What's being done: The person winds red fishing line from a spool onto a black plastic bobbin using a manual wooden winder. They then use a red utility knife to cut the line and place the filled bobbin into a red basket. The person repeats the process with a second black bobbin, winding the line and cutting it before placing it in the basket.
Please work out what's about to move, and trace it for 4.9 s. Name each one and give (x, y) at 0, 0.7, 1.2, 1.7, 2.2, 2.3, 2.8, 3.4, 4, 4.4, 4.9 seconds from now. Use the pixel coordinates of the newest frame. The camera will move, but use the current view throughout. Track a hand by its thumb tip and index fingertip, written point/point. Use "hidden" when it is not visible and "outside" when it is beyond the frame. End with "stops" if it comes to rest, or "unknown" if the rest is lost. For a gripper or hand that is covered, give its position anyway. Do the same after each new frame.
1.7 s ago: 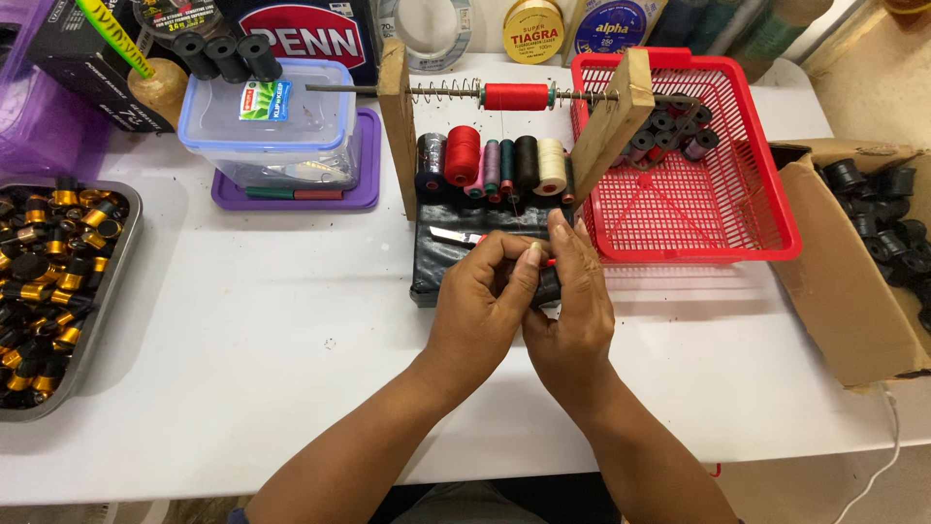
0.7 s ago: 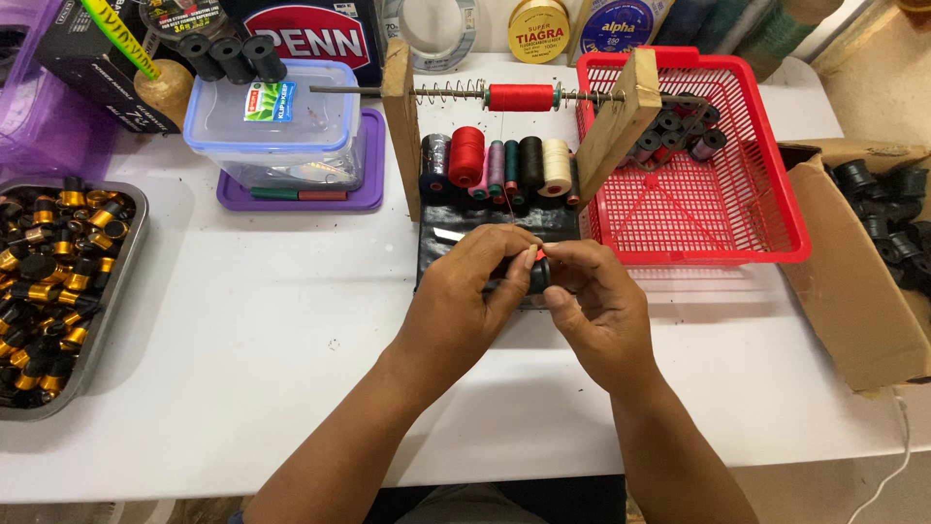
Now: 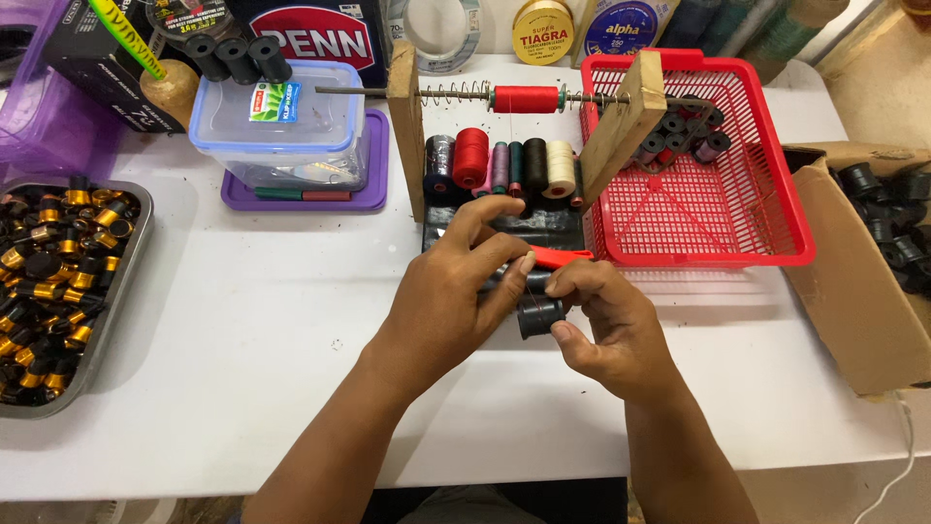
black plastic bobbin: (540, 316) (534, 334) (555, 289) (553, 290) (557, 302) (555, 309) (581, 342) (656, 237) (548, 276) (545, 290) (586, 302)
left hand: (527, 258)/(527, 260) (524, 256)/(537, 228) (536, 271)/(544, 274) (529, 277)/(533, 290) (530, 280)/(517, 254) (500, 261)/(511, 216) (521, 247)/(530, 212) (560, 313)/(570, 306) (516, 265)/(518, 258) (503, 243)/(502, 238) (525, 268)/(518, 229)
right hand: (557, 326)/(558, 290) (547, 350)/(550, 317) (560, 310)/(570, 271) (561, 312)/(563, 274) (562, 327)/(574, 283) (558, 336)/(574, 295) (613, 356)/(610, 318) (695, 242)/(690, 231) (567, 289)/(570, 261) (563, 305)/(561, 281) (617, 312)/(617, 288)

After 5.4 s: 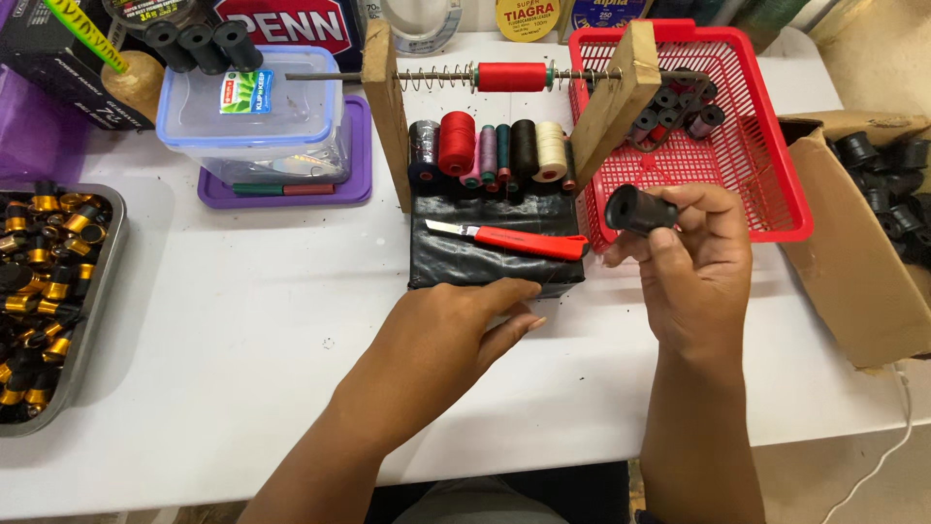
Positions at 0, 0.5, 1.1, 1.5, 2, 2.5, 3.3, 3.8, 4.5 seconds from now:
black plastic bobbin: (640, 211) (582, 220) (536, 258) (527, 280) (536, 292) (605, 276) (572, 233) (516, 275) (519, 295)
left hand: (533, 323)/(534, 298) (525, 327)/(524, 327) (497, 277)/(495, 274) (482, 237)/(482, 238) (496, 235)/(496, 238) (534, 266)/(530, 269) (534, 326)/(531, 320) (479, 257)/(475, 261) (474, 224)/(479, 226)
right hand: (655, 230)/(672, 203) (592, 243)/(606, 212) (549, 274)/(553, 238) (540, 303)/(540, 268) (549, 316)/(554, 286) (622, 296)/(640, 263) (582, 248)/(596, 224) (528, 296)/(534, 265) (530, 315)/(532, 289)

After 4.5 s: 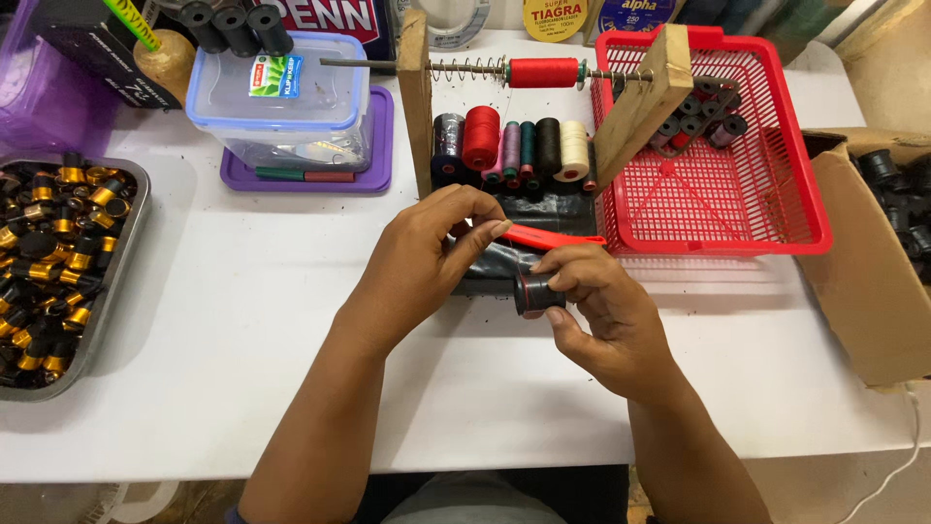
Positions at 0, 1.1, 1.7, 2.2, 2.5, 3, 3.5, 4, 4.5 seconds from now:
black plastic bobbin: (538, 291) (620, 227) (538, 266) (534, 283) (538, 287) (544, 289) (636, 253) (609, 230) (547, 263)
left hand: (499, 218)/(503, 220) (548, 335)/(556, 304) (503, 251)/(500, 251) (498, 223)/(498, 226) (499, 221)/(505, 224) (505, 226)/(508, 228) (548, 292)/(549, 254) (547, 321)/(544, 305) (517, 264)/(509, 267)
right hand: (548, 312)/(552, 286) (639, 239)/(652, 218) (549, 289)/(556, 261) (554, 295)/(547, 273) (558, 299)/(551, 278) (563, 305)/(559, 288) (657, 272)/(670, 254) (629, 236)/(636, 224) (561, 275)/(565, 251)

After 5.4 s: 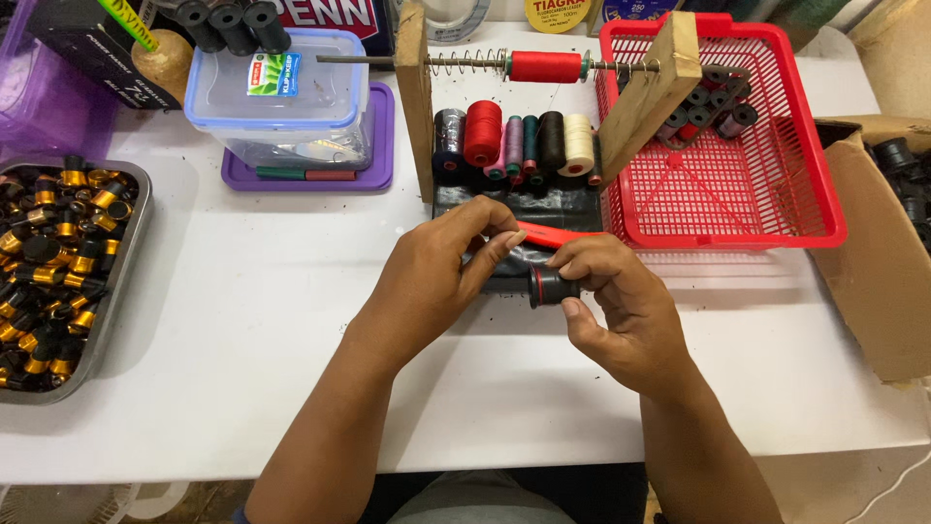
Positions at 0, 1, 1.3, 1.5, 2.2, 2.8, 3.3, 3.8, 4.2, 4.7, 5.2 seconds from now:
black plastic bobbin: (551, 285) (642, 225) (615, 227) (592, 237) (543, 288) (557, 297) (633, 264) (639, 223) (583, 247) (536, 291) (547, 303)
left hand: (517, 238)/(506, 241) (557, 340)/(558, 318) (548, 344)/(548, 339) (538, 328)/(534, 333) (503, 233)/(501, 235) (519, 235)/(522, 236) (550, 269)/(561, 263) (564, 343)/(572, 320) (540, 313)/(536, 319) (495, 225)/(492, 232) (500, 215)/(503, 218)
right hand: (567, 304)/(569, 276) (661, 233)/(672, 218) (630, 236)/(641, 217) (600, 251)/(614, 227) (555, 302)/(558, 285) (568, 313)/(572, 281) (650, 284)/(662, 252) (661, 221)/(668, 209) (592, 255)/(603, 234) (547, 305)/(555, 279) (556, 319)/(559, 287)

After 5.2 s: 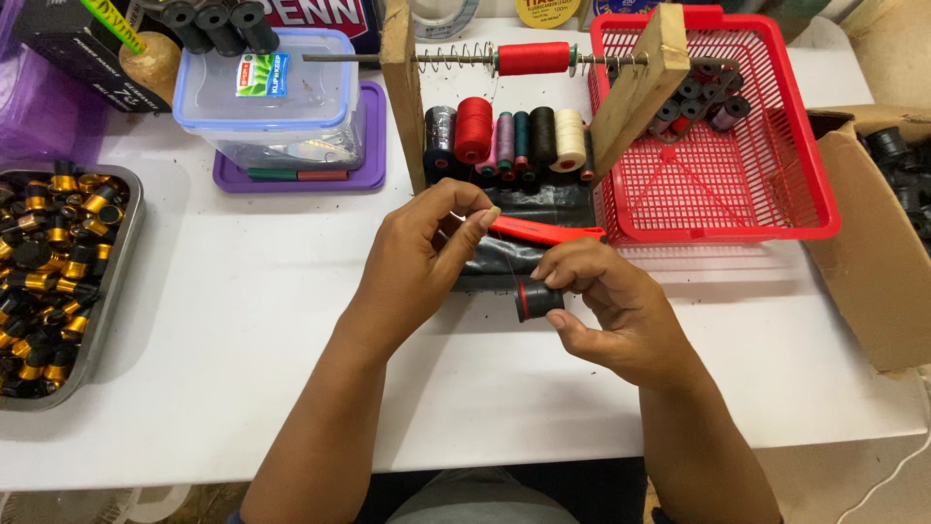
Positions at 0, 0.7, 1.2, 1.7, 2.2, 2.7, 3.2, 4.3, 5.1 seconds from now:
black plastic bobbin: (538, 298) (637, 266) (614, 223) (550, 254) (539, 270) (539, 279) (535, 288) (565, 297) (571, 253)
left hand: (489, 211)/(493, 214) (542, 261)/(549, 260) (560, 324)/(570, 300) (511, 276)/(512, 279) (494, 230)/(491, 244) (495, 232)/(491, 239) (498, 233)/(493, 241) (527, 247)/(528, 251) (555, 280)/(562, 233)
right hand: (548, 314)/(550, 282) (660, 285)/(673, 250) (632, 226)/(644, 209) (562, 260)/(571, 239) (549, 284)/(557, 256) (546, 291)/(548, 261) (546, 302)/(545, 271) (579, 311)/(579, 274) (571, 279)/(596, 249)

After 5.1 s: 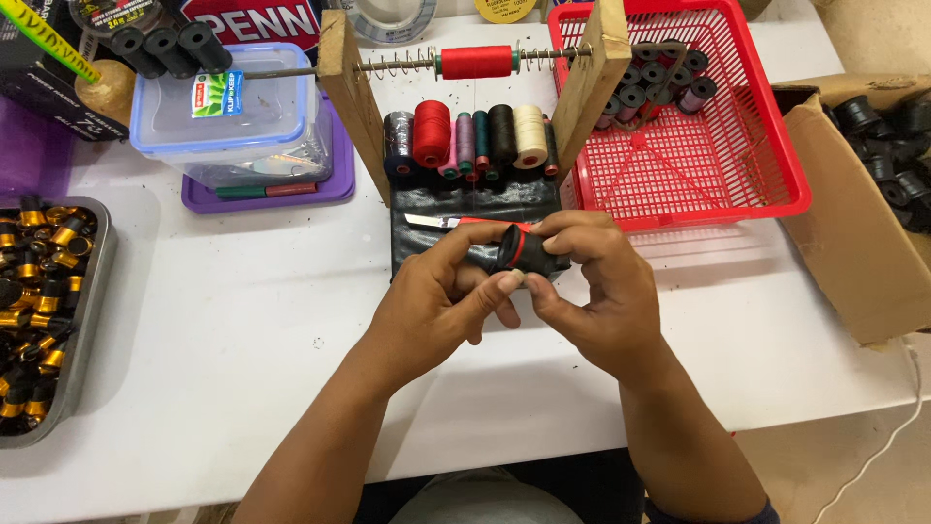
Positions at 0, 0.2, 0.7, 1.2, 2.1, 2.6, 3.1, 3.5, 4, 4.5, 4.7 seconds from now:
black plastic bobbin: (528, 252) (523, 256) (514, 274) stops
left hand: (511, 281)/(518, 233) (507, 274)/(517, 240) (498, 295)/(503, 259) stops
right hand: (531, 277)/(553, 246) (518, 282)/(548, 244) (812, 60)/(813, 59) (696, 120)/(701, 80) (696, 82)/(689, 76) (698, 94)/(685, 80) (707, 89)/(699, 90) (707, 87)/(698, 94) (712, 64)/(704, 66) (645, 86)/(660, 101) (642, 87)/(636, 100)

